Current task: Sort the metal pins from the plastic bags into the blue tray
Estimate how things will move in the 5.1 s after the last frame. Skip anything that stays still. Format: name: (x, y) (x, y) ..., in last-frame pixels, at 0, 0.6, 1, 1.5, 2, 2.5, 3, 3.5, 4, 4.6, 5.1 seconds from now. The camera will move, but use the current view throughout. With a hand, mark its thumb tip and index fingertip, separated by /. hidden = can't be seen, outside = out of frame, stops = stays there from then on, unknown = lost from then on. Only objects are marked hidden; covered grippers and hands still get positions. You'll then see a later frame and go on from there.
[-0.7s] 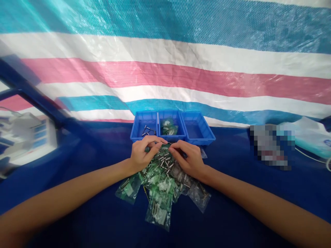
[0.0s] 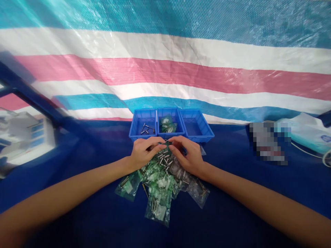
small metal pin: (167, 142) (168, 143) (166, 144) (154, 130) (150, 120) hidden hidden hidden hidden hidden hidden
small clear plastic bag of pins: (177, 169) (177, 169) (177, 169) (177, 169) (177, 169) (177, 169) (177, 169) (178, 167) (177, 161) (168, 140) (166, 145)
left hand: (166, 147)/(164, 144) (166, 148)/(164, 143) (163, 146)/(166, 144) (153, 132)/(157, 127) (150, 121)/(151, 116) (152, 133)/(155, 134) (155, 141)/(158, 137) (155, 139)/(160, 140) (156, 139)/(161, 140) (162, 141)/(161, 138) (164, 145)/(163, 145)
right hand: (171, 147)/(168, 143) (172, 145)/(172, 147) (171, 146)/(171, 148) (169, 148)/(171, 152) (168, 149)/(171, 153) (170, 148)/(172, 152) (175, 139)/(173, 142) (178, 162)/(178, 161) (179, 151)/(179, 154) (169, 142)/(169, 140) (169, 147)/(168, 147)

